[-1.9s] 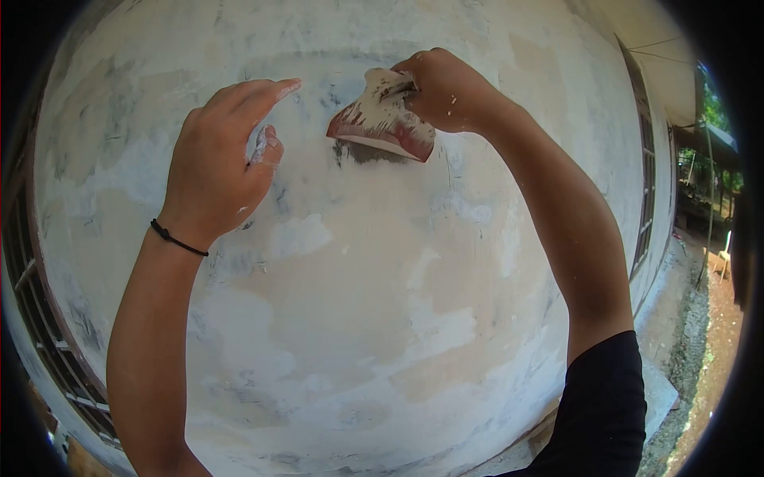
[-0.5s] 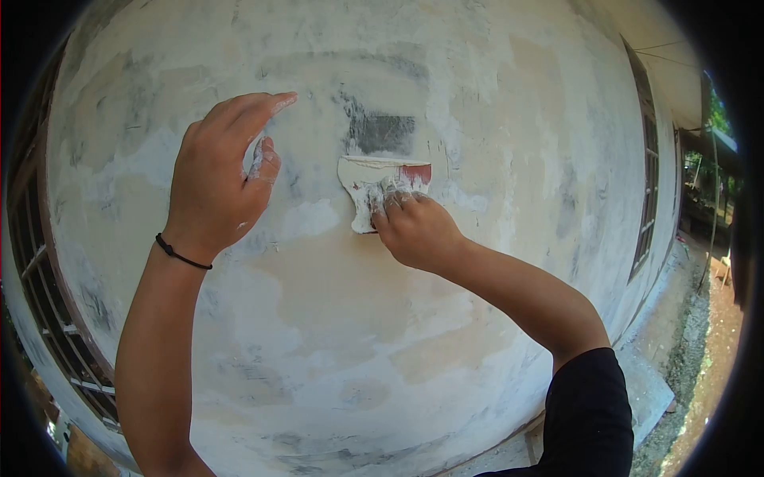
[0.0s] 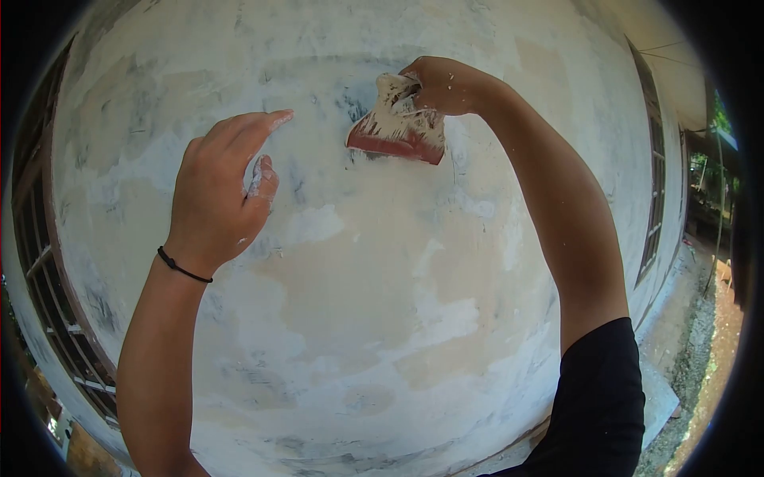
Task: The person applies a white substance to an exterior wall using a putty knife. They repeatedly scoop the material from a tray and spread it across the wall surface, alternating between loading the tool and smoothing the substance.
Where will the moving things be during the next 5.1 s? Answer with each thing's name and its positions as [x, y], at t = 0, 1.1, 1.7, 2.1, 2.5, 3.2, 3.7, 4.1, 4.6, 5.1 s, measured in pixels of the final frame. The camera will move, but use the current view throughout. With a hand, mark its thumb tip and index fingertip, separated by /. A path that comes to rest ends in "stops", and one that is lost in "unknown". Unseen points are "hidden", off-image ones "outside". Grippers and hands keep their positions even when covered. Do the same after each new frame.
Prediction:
red putty knife coated in white plaster: [396, 123] [394, 147] [404, 152] [386, 179] [343, 335] [417, 125] [390, 139] [413, 152] [404, 110] [401, 104]
left hand: [250, 165]/[283, 118] [262, 169]/[295, 127] [254, 175]/[290, 131] [256, 185]/[292, 140] [198, 210]/[227, 161] [176, 273]/[194, 236] [229, 240]/[251, 204] [247, 241]/[269, 204] [264, 234]/[286, 197] [264, 236]/[284, 204]
right hand: [420, 107]/[400, 91] [400, 194]/[395, 183] [439, 164]/[429, 159] [387, 229]/[381, 209] [369, 347]/[364, 341] [442, 116]/[440, 112] [429, 166]/[410, 145] [450, 173]/[434, 155] [427, 89]/[416, 71] [427, 80]/[410, 61]

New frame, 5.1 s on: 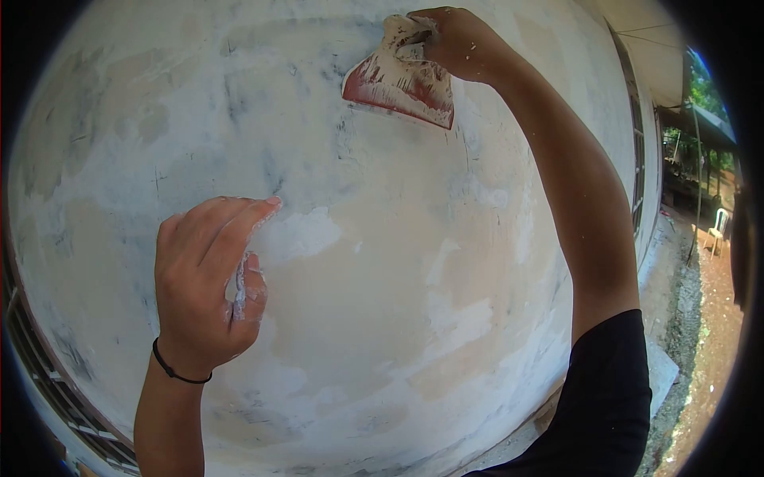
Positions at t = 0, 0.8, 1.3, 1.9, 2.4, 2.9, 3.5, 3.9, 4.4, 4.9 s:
red putty knife coated in white plaster: [401, 76] [384, 113] [411, 138] outside [378, 166] [396, 72] [402, 135] outside [393, 194] [384, 192]
left hand: [239, 263]/[264, 211] [219, 278]/[240, 222] [213, 284]/[237, 227] [207, 289]/[233, 226] [253, 295]/[284, 237] [260, 291]/[295, 228] [280, 273]/[307, 213] [261, 271]/[286, 208] [219, 354]/[242, 296] [166, 386]/[173, 337]
right hand: [434, 47]/[411, 27] [406, 168]/[403, 158] [468, 129]/[426, 97] [474, 11]/outside [394, 225]/[391, 215] [432, 104]/[430, 100] [450, 116]/[414, 85] [464, 19]/outside [416, 234]/[410, 228] [405, 237]/[395, 226]

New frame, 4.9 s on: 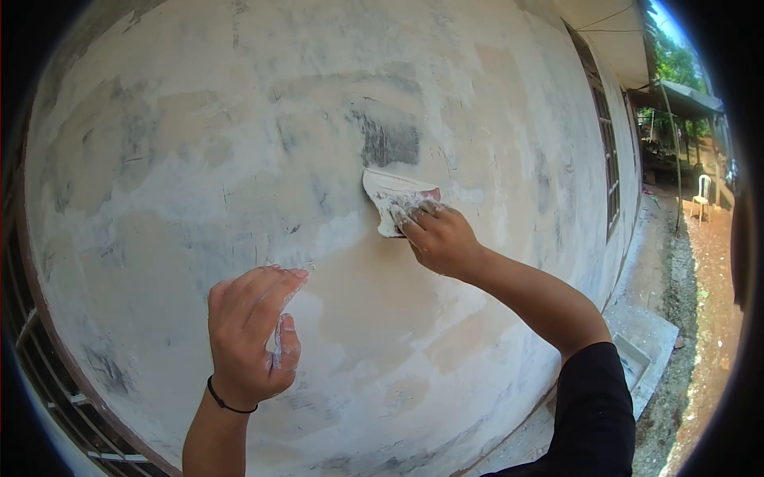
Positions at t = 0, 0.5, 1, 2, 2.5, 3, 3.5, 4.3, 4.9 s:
red putty knife coated in white plaster: [398, 198] [393, 132] [390, 103] [392, 127] [399, 186] [429, 113] [389, 136] [415, 175] [408, 201]
left hand: [280, 322]/[294, 280] [348, 245]/[372, 198] [363, 205]/[379, 163] [321, 224]/[335, 189] [310, 239]/[322, 193] [308, 244]/[321, 202] [317, 246]/[328, 207] [353, 248]/[367, 203] [389, 232]/[399, 191]
right hand: [415, 226]/[407, 219] [413, 158]/[405, 152] [418, 115]/[410, 110] [424, 144]/[411, 136] [418, 216]/[413, 209] [458, 113]/[445, 107] [399, 167]/[392, 152] [437, 177]/[426, 165] [423, 236]/[424, 234]

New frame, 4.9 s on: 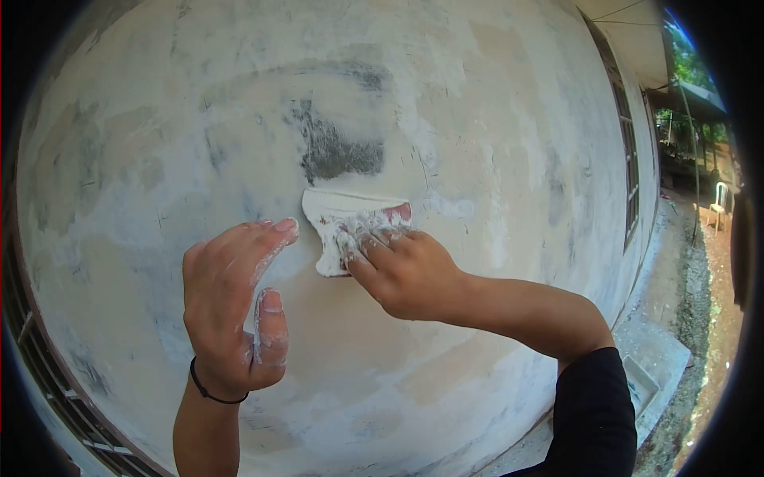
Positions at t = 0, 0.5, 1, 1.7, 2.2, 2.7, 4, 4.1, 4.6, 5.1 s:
red putty knife coated in white plaster: [353, 224] [364, 45] [353, 178] [350, 256] [356, 171] [355, 117] outside outside outside outside
left hand: [266, 294]/[280, 234] [209, 324]/[214, 264] [227, 319]/[233, 253] [248, 181]/[285, 102] [234, 174]/[263, 101] [217, 182]/[243, 117] outside outside outside outside
right hand: [372, 271]/[373, 268] [396, 52]/[380, 35] [387, 156]/[359, 126] [387, 252]/[369, 242] [388, 147]/[356, 122] [364, 160]/[364, 156] outside outside outside outside

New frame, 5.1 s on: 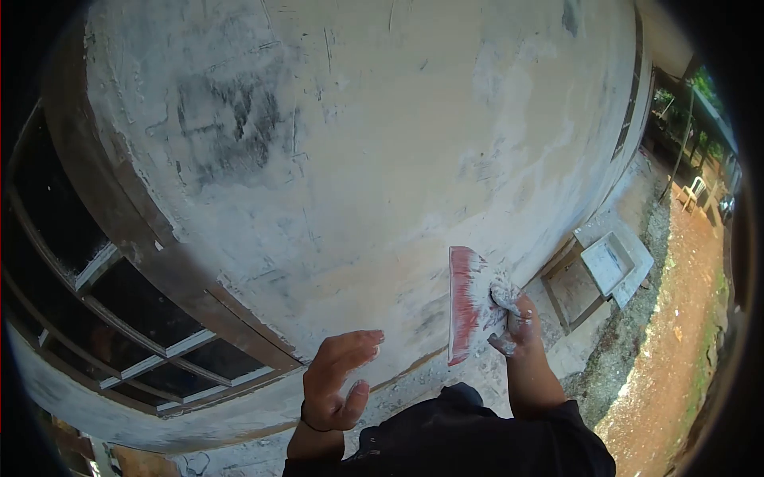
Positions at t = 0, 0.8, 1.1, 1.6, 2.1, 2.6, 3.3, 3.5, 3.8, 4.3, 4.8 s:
red putty knife coated in white plaster: [477, 302] [239, 136] [263, 201] [234, 178] [206, 90] [225, 153] [308, 305] [357, 314] [486, 335] [627, 325] [653, 288]
left hand: [364, 380]/[371, 348] [293, 398]/[289, 367] [278, 400]/[281, 373] [281, 410]/[278, 377] [273, 403]/[275, 377] [273, 410]/[274, 385] [267, 422]/[270, 394] [294, 406]/[300, 379] [427, 363]/[434, 347] [623, 303]/[627, 301] [642, 254]/[643, 255]
right hand: [499, 291]/[482, 280] [260, 183]/[236, 169] [291, 248]/[268, 231] [254, 144]/[227, 132] [229, 47]/[214, 41] [262, 199]/[239, 183] [338, 320]/[323, 309] [386, 321]/[370, 308] [506, 332]/[501, 322] [633, 332]/[632, 327] [658, 292]/[657, 292]

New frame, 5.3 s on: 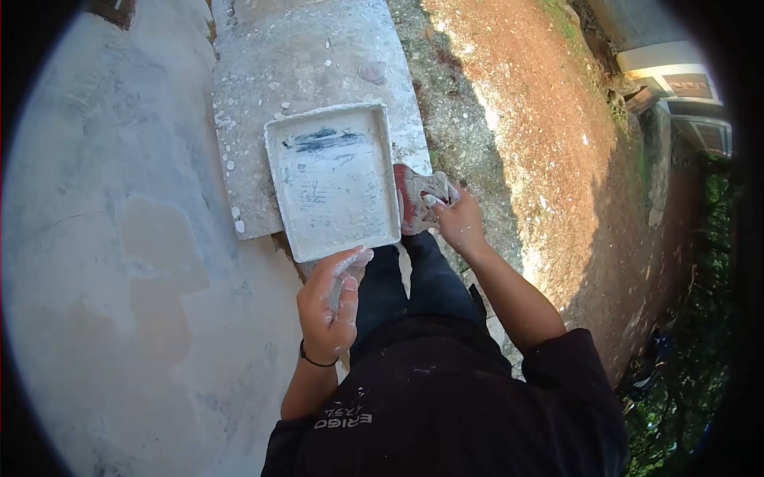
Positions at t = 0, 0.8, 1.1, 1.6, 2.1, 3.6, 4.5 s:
red putty knife coated in white plaster: [421, 198] [308, 189] [334, 146] [321, 167] [308, 191] [324, 227] [376, 215]
left hand: [349, 280]/[358, 253] [287, 243]/[288, 213] [295, 240]/[298, 211] [310, 249]/[313, 222] [309, 245]/[308, 226] [318, 299]/[313, 283] [345, 321]/[335, 302]
right hand: [433, 202]/[431, 188] [305, 214]/[309, 203] [344, 161]/[339, 150] [332, 181]/[327, 178] [315, 209]/[308, 202] [345, 240]/[335, 237] [393, 220]/[386, 220]

